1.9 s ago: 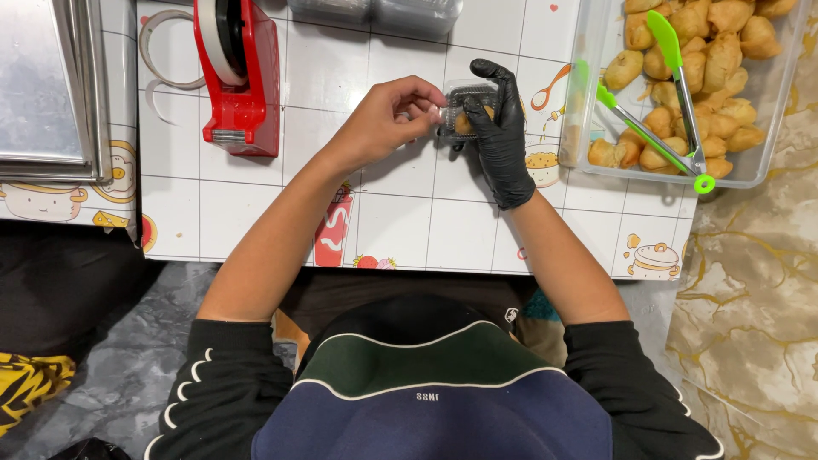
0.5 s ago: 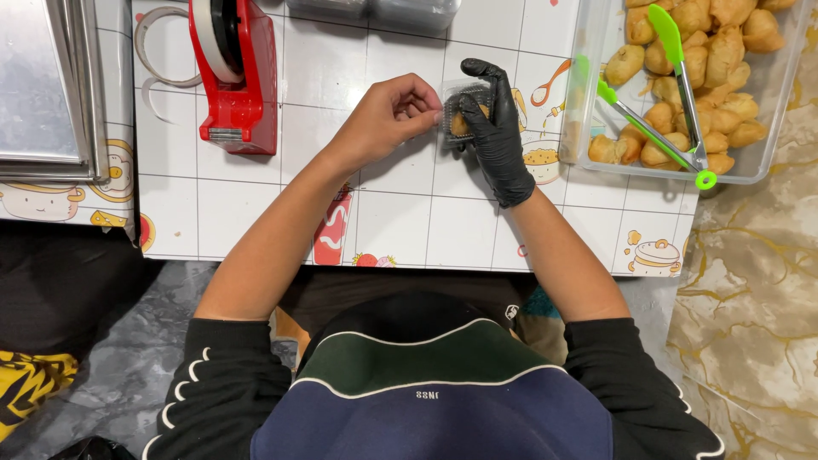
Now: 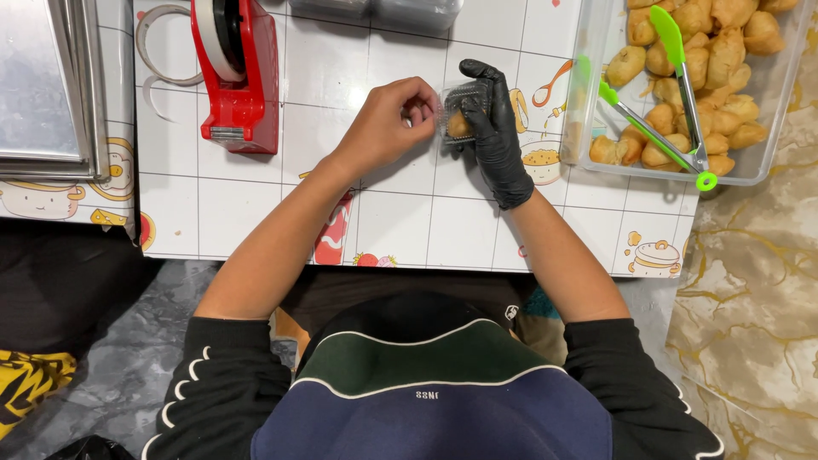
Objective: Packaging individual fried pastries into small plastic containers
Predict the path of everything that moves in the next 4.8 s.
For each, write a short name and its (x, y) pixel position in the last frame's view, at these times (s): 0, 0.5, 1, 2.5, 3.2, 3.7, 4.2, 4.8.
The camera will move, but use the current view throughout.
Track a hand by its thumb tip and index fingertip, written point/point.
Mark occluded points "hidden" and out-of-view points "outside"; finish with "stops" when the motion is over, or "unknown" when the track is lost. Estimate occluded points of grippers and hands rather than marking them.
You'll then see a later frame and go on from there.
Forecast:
left hand: (428, 120)/(434, 116) (420, 106)/(429, 107) (439, 110)/(438, 114) (430, 108)/(435, 114) (435, 107)/(436, 115) (432, 107)/(433, 110) (440, 112)/(437, 109) (436, 118)/(439, 118)

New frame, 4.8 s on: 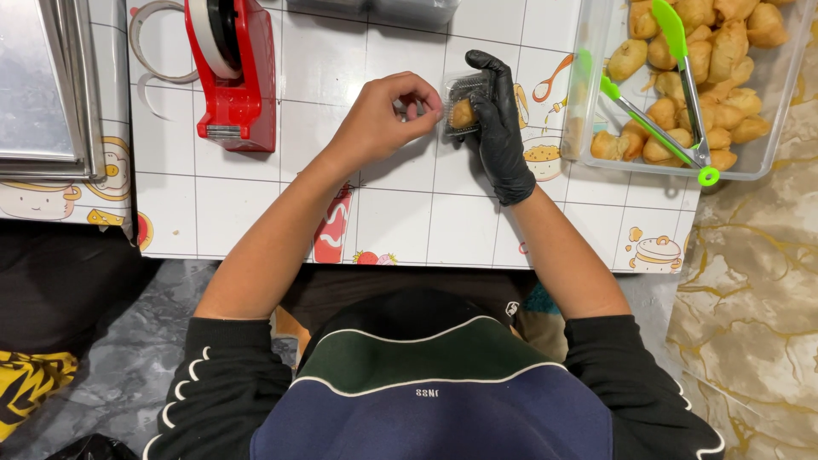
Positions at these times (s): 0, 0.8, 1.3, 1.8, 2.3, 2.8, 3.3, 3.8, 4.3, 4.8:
small clear plastic clamshell container with a fried pastry: (464, 107) (464, 107) (460, 108) (454, 92) (415, 62) (415, 62) (397, 69) (377, 53) (353, 56) (357, 60)
left hand: (436, 114)/(439, 114) (438, 114)/(427, 135) (414, 85)/(435, 99) (418, 75)/(413, 88) (389, 81)/(383, 90) (382, 74)/(382, 64) (354, 115)/(355, 78) (334, 116)/(340, 106) (323, 107)/(319, 48) (352, 111)/(359, 94)
right hand: (473, 97)/(471, 60) (472, 98)/(471, 62) (473, 97)/(473, 53) (462, 87)/(480, 43) (444, 99)/(457, 65) (445, 95)/(449, 67) (430, 116)/(423, 86) (407, 93)/(411, 48) (383, 80)/(385, 49) (415, 82)/(391, 62)

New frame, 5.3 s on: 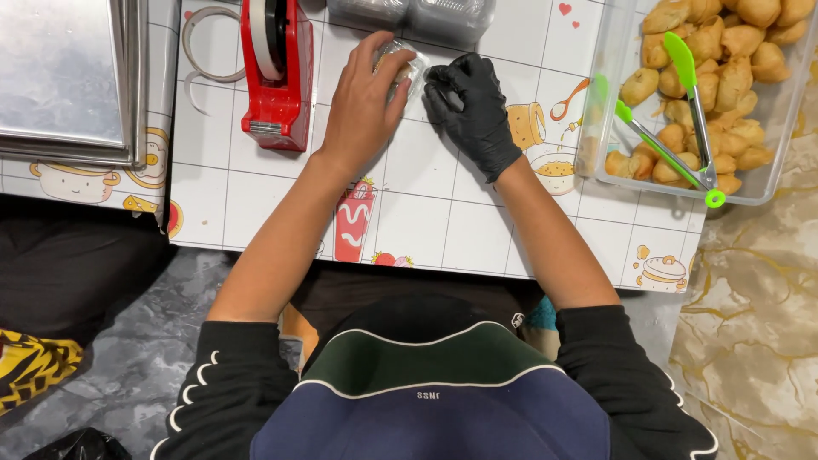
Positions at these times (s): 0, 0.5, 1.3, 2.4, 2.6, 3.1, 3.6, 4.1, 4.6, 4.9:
small clear plastic clamshell container with a fried pastry: (400, 68) (401, 73) (400, 97) (412, 118) (409, 118) stops
left hand: (404, 80)/(410, 59) (410, 97)/(404, 94) (407, 95)/(392, 67) (425, 114)/(429, 93) (418, 110)/(423, 94) (424, 103)/(421, 92) (414, 107)/(420, 93) (414, 101)/(419, 83) (408, 102)/(416, 87) (406, 101)/(419, 96)
right hand: (431, 87)/(433, 75) (428, 92)/(440, 98) (454, 86)/(455, 98) (447, 98)/(455, 108) (452, 95)/(450, 98) (451, 95)/(454, 104) (445, 94)/(447, 100) (443, 99)/(445, 104) (448, 101)/(448, 106) (441, 101)/(439, 104)

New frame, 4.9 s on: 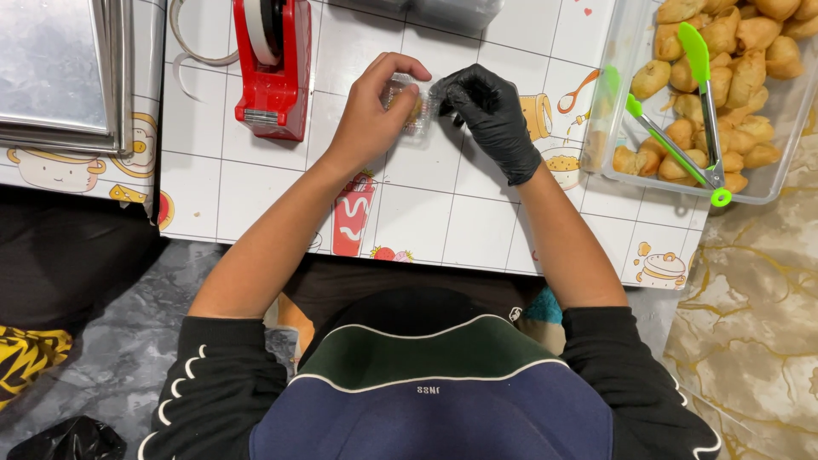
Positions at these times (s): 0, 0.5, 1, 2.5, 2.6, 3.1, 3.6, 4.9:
left hand: (409, 89)/(424, 84) (433, 88)/(420, 85) (428, 86)/(416, 69) (430, 90)/(419, 74) (430, 89)/(417, 72) (434, 95)/(422, 74) (428, 88)/(416, 69) (400, 91)/(405, 47)

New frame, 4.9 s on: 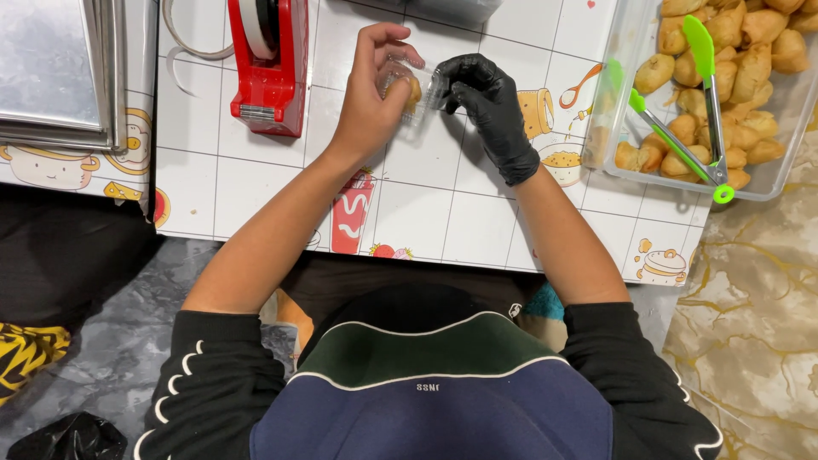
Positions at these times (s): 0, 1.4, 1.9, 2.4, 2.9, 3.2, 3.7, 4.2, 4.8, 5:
small clear plastic clamshell container with a fried pastry: (413, 95) (421, 106) (429, 117) (418, 149) stops
left hand: (400, 85)/(405, 39) (425, 71)/(425, 67) (421, 73)/(418, 84) (419, 84)/(427, 81) (438, 83)/(442, 87) (426, 95)/(430, 96) (380, 113)/(399, 94) (438, 122)/(442, 99) (385, 95)/(375, 112) (307, 142)/(293, 152)
right hand: (449, 83)/(444, 72) (455, 69)/(460, 72) (459, 78)/(459, 73) (468, 75)/(470, 79) (443, 97)/(440, 95) (434, 107)/(433, 99) (439, 103)/(429, 94) (455, 96)/(440, 95) (447, 89)/(432, 82) (441, 92)/(435, 81)

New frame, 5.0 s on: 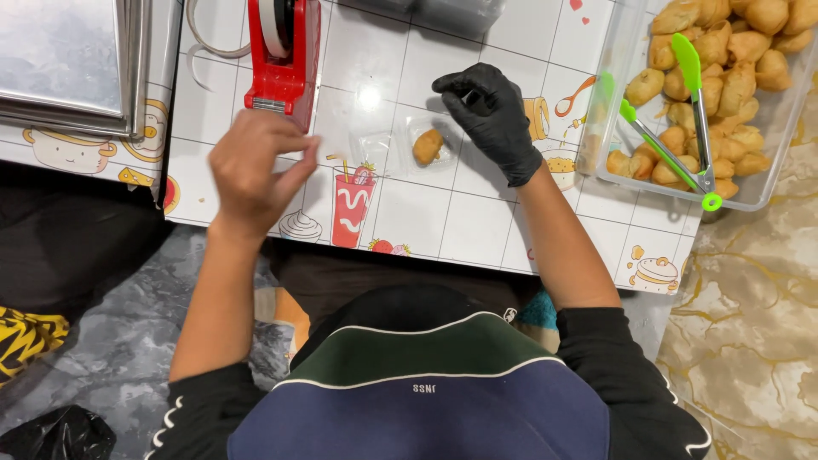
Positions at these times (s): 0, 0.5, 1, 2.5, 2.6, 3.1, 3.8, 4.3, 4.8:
small clear plastic clamshell container with a fried pastry: (409, 147) (426, 145) (440, 98) (508, 86) stops
left hand: (314, 135)/(301, 144) (211, 273)/(209, 270) (219, 270)/(219, 269) (214, 261)/(213, 237) (221, 260)/(223, 248) (206, 233)/(198, 249) (179, 247)/(169, 234) (284, 194)/(296, 183) (409, 126)/(396, 83)
right hand: (443, 95)/(437, 85) (424, 122)/(414, 107) (468, 101)/(459, 73) (519, 88)/(524, 101) stops

